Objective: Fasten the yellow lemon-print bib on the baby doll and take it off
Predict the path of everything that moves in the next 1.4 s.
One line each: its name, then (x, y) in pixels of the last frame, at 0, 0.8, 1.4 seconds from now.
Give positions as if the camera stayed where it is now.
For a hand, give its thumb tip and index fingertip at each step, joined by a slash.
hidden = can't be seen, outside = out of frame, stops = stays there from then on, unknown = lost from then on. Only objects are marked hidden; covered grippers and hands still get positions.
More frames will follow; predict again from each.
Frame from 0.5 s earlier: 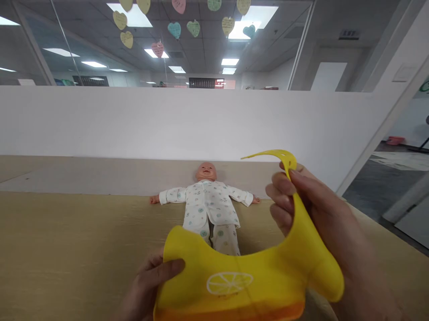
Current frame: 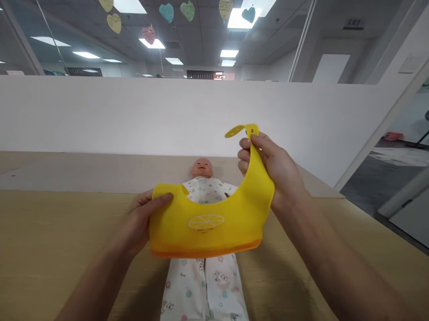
yellow lemon-print bib: (208, 223) (197, 196) (197, 197)
left hand: (174, 195)/(175, 197) (186, 172)/(187, 173) (190, 175)/(195, 174)
right hand: (247, 135)/(253, 137) (217, 156)/(216, 153) unknown

